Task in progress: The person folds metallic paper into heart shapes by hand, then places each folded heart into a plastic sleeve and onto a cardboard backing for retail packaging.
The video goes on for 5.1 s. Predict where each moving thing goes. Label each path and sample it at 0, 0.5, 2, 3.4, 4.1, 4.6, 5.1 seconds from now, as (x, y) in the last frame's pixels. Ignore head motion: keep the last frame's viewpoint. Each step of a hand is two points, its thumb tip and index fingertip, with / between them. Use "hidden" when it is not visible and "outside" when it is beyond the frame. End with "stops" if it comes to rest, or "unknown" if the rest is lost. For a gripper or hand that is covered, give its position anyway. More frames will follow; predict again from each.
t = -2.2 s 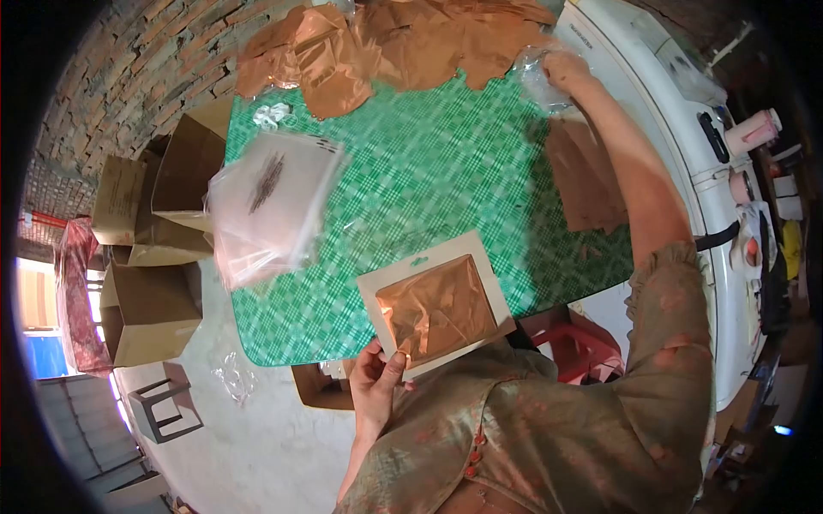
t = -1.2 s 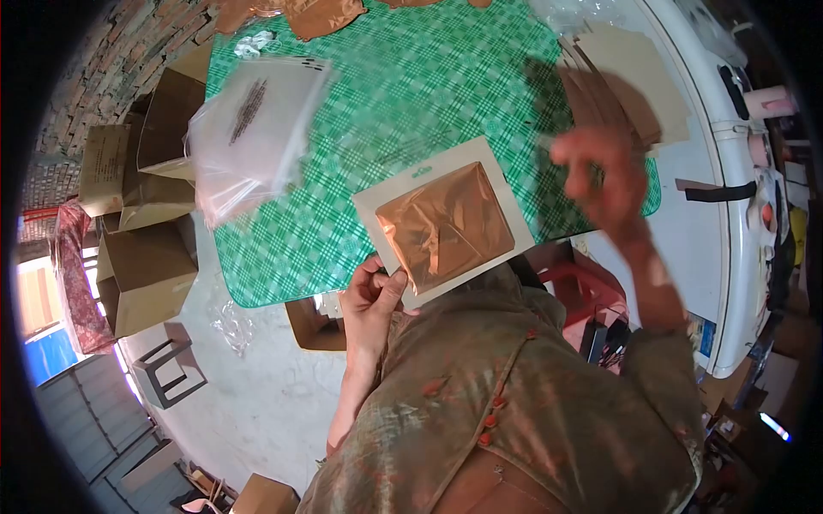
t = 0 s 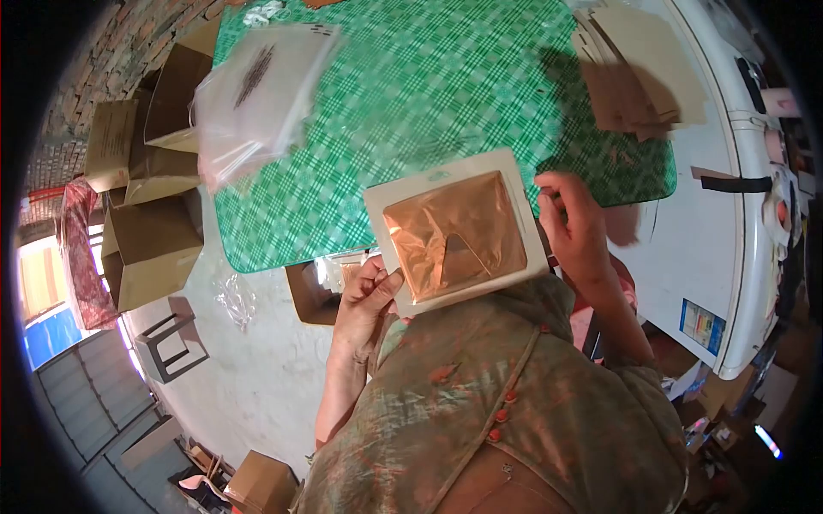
cardboard backing with copper-colored folded sheet: (455, 233) (453, 250) (448, 245) (448, 248) (416, 216) (425, 201) (423, 194)
clear plastic sleeve with printed warning: (403, 131) (403, 131) (403, 131) (403, 131) (374, 142) (386, 132) (390, 129)
left hand: (401, 275)/(403, 259) (391, 264)/(401, 246) (411, 261)/(401, 233) (388, 275)/(393, 267) (369, 277)/(379, 253) (382, 266)/(393, 256) (396, 273)/(389, 236)
right hand: (543, 199)/(540, 181) (532, 242)/(526, 238) (514, 244)/(508, 242) (513, 247)/(502, 247) (497, 226)/(484, 216) (501, 205)/(492, 212) (500, 192)/(508, 212)

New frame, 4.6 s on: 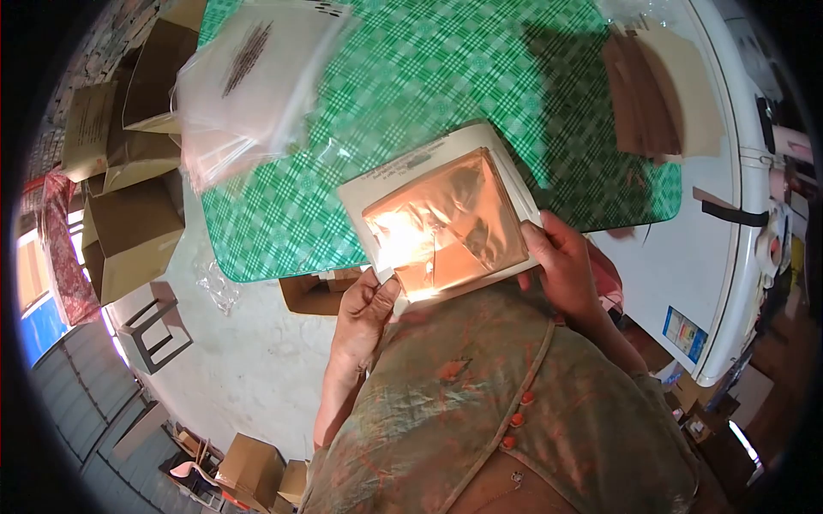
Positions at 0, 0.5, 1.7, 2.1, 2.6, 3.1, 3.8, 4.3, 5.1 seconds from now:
cardboard backing with copper-colored folded sheet: (441, 216) (442, 211) (421, 160) (415, 156) (418, 159) (422, 162) (442, 225) (442, 236) (439, 219)
clear plastic sleeve with printed warning: (404, 139) (411, 138) (392, 103) (381, 108) (386, 111) (391, 114) (422, 168) (428, 177) (434, 184)
left hand: (393, 281)/(402, 268) (412, 296)/(402, 252) (371, 238)/(385, 227) (357, 241)/(375, 236) (375, 242)/(390, 228) (377, 243)/(391, 226) (388, 292)/(394, 271) (387, 293)/(396, 270) (393, 293)/(400, 280)
right hand: (523, 229)/(511, 234) (522, 215)/(527, 234) (578, 469)/(557, 456) (597, 320)/(578, 311) (523, 167)/(509, 173) (515, 172)/(515, 191) (537, 227)/(520, 210) (529, 252)/(523, 253) (522, 263)/(511, 253)

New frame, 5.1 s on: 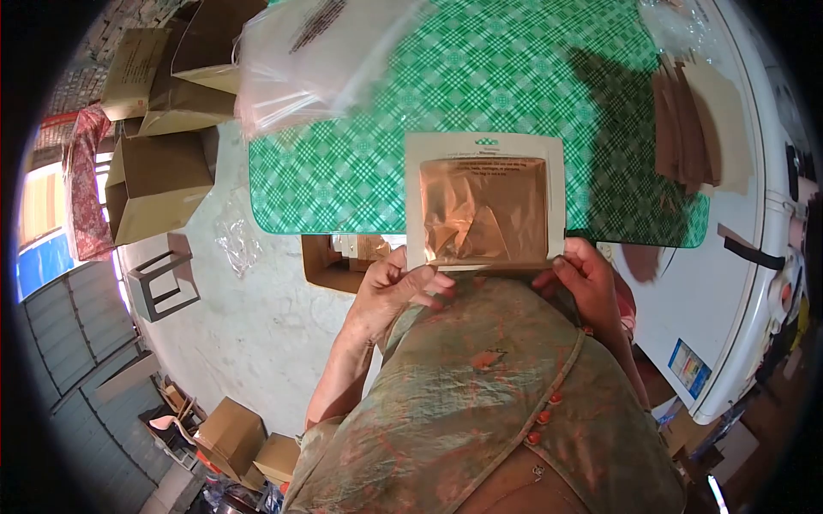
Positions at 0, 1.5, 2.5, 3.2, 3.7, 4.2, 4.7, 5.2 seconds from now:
cardboard backing with copper-colored folded sheet: (485, 203) (485, 163) (483, 207) (479, 189) (464, 147) (465, 140) (466, 136) (469, 134)
clear plastic sleeve with printed warning: (485, 170) (489, 142) (483, 194) (475, 181) (463, 139) (465, 134) stops
left hand: (429, 267)/(436, 257) (439, 228)/(441, 219) (438, 279)/(436, 252) (433, 259)/(438, 252) (425, 241)/(365, 193) (481, 218)/(488, 181) (477, 206)/(482, 167) (478, 201)/(507, 159)
right hand: (555, 260)/(546, 249) (507, 210)/(522, 167) (548, 264)/(538, 252) (550, 243)/(548, 259) (544, 228)/(553, 215) (502, 241)/(491, 224) (499, 245)/(489, 224) (529, 238)/(523, 218)

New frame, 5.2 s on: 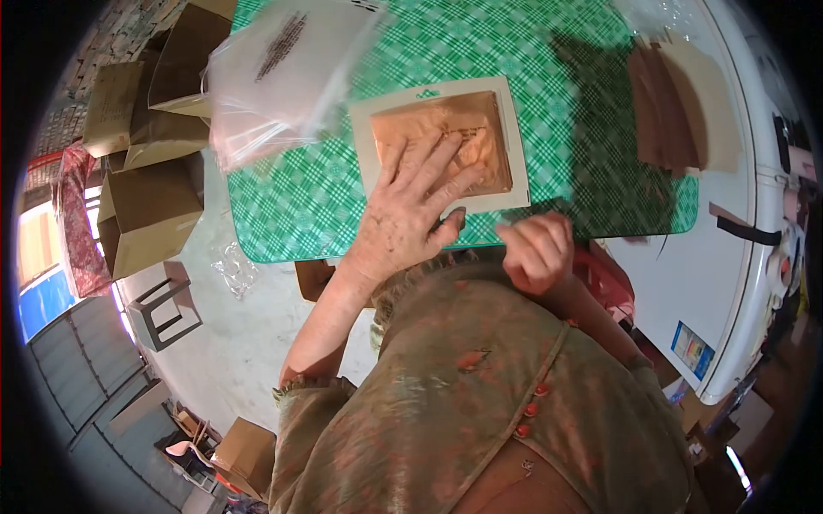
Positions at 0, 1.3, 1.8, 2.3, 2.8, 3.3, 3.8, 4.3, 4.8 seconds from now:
cardboard backing with copper-colored folded sheet: (438, 146) (446, 155) (449, 162) (452, 160) (449, 168) (439, 175) stops
clear plastic sleeve with printed warning: (438, 144) (446, 155) (449, 162) (452, 159) (450, 165) (441, 172) stops
left hand: (455, 213)/(479, 168) (477, 225)/(490, 174) (474, 220)/(489, 174) (474, 217)/(481, 152) (409, 261)/(414, 237) (402, 250)/(403, 244) (402, 246)/(401, 244) (401, 245)/(399, 238) (396, 230)/(396, 222)
right hand: (511, 244)/(502, 225) (535, 239)/(537, 231) (515, 278)/(522, 276) (448, 399)/(442, 399) (559, 278)/(566, 250) (519, 267)/(507, 235) (514, 252)/(497, 206) (525, 245)/(525, 233) (522, 217)/(526, 210)

